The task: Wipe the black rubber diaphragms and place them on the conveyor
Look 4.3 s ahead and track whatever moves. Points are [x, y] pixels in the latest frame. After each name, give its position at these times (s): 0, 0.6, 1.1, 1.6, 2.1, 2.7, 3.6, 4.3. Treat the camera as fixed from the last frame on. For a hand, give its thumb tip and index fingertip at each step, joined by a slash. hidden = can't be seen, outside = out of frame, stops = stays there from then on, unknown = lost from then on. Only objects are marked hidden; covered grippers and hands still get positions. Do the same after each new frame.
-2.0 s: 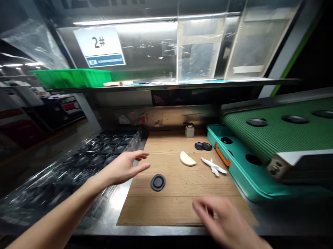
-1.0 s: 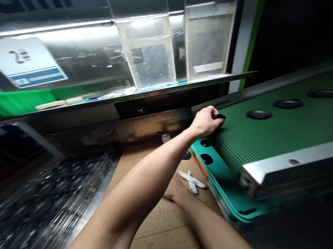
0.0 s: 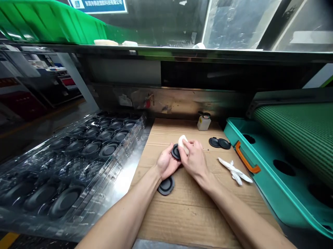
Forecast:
white half-round sponge: [183, 143] [178, 155] [183, 159] [182, 156] [183, 155] [189, 147] [188, 154] [195, 147]
left hand: [174, 145]/[184, 145] [176, 146]/[186, 145] [172, 146]/[182, 144] [173, 146]/[183, 145] [173, 144]/[182, 143] [169, 142]/[176, 140] [178, 143]/[175, 137] [186, 157]/[175, 132]
right hand: [180, 155]/[179, 147] [179, 159]/[178, 149] [177, 165]/[184, 153] [179, 159]/[184, 149] [185, 153]/[188, 148] [188, 151]/[190, 146] [187, 155]/[190, 152] [195, 147]/[197, 143]

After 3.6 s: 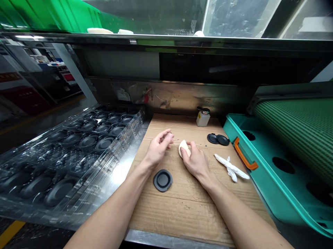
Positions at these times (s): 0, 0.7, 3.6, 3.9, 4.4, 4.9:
white half-round sponge: [184, 147] [191, 141] hidden [196, 138] [179, 140] [181, 143]
black rubber diaphragm: hidden hidden [275, 115] [182, 140] [174, 143] [177, 147]
left hand: [172, 135]/[171, 130] [181, 150]/[170, 125] [282, 120]/[267, 107] [183, 138]/[180, 135] [173, 136]/[185, 136] [176, 139]/[187, 138]
right hand: [183, 149]/[186, 145] [191, 140]/[193, 137] [194, 142]/[194, 138] [197, 137]/[196, 135] [180, 144]/[185, 135] [184, 144]/[188, 135]

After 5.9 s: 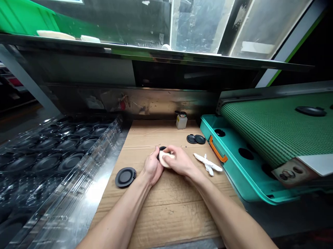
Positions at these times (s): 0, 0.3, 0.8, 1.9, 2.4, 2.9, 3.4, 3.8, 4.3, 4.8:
white half-round sponge: [165, 159] [166, 152] [167, 143] [162, 147] [176, 144] [176, 144] [161, 157] [164, 159] [169, 158] [171, 145]
black rubber diaphragm: [162, 151] [160, 152] [162, 152] [159, 157] [163, 153] [164, 151] [158, 145] [162, 149] [160, 152] [160, 152]
left hand: [160, 147]/[167, 147] [159, 147]/[165, 146] [157, 147]/[165, 144] [158, 147]/[166, 145] [158, 146]/[167, 143] [173, 157]/[158, 134] [157, 145]/[161, 141] [157, 146]/[165, 145] stops
right hand: [167, 157]/[165, 156] [168, 152]/[167, 150] [165, 149]/[167, 145] [166, 147]/[169, 139] [176, 143]/[177, 141] [176, 143]/[176, 140] [163, 150]/[161, 146] [165, 153]/[163, 153] [168, 154]/[167, 155] [171, 147]/[171, 142]

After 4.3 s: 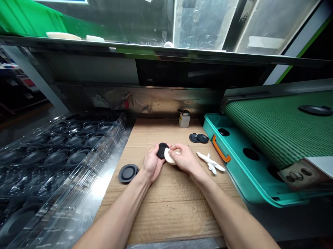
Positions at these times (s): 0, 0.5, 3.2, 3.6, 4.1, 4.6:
white half-round sponge: [171, 156] [173, 143] hidden [171, 145] [167, 142] [169, 143]
black rubber diaphragm: [315, 110] [315, 110] [254, 166] [165, 146] [160, 149] [161, 150]
left hand: [160, 144]/[166, 143] [159, 144]/[165, 144] [211, 158]/[210, 150] [162, 143]/[166, 141] [157, 143]/[168, 141] [159, 144]/[169, 142]
right hand: [170, 152]/[169, 153] [173, 145]/[173, 141] [181, 145]/[180, 144] [176, 141]/[174, 137] [165, 147]/[170, 139] [168, 147]/[171, 139]

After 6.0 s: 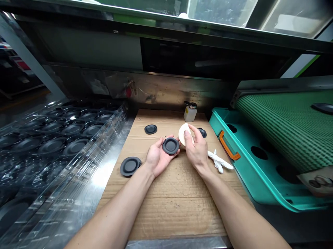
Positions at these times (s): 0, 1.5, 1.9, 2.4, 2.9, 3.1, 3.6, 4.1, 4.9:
white half-round sponge: [185, 133] [174, 137] [187, 134] [183, 134] [184, 141] [182, 152] stops
white cloth-wrapped swabs: [220, 161] [220, 161] [220, 161] [220, 161] [220, 161] [220, 161] [210, 150] [199, 102] [168, 138]
right hand: [189, 132]/[189, 126] [173, 141]/[175, 135] [192, 132]/[192, 130] [185, 133]/[187, 129] [185, 136]/[185, 139] [189, 138]/[189, 142] [209, 151]/[206, 147] [199, 103]/[197, 102] [173, 136]/[168, 134]

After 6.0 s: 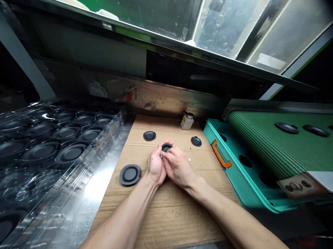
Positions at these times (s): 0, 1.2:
black rubber diaphragm: [166, 148] [169, 154]
white cloth-wrapped swabs: [163, 154] [173, 157]
right hand: [167, 159]/[162, 158] [179, 157]/[176, 156]

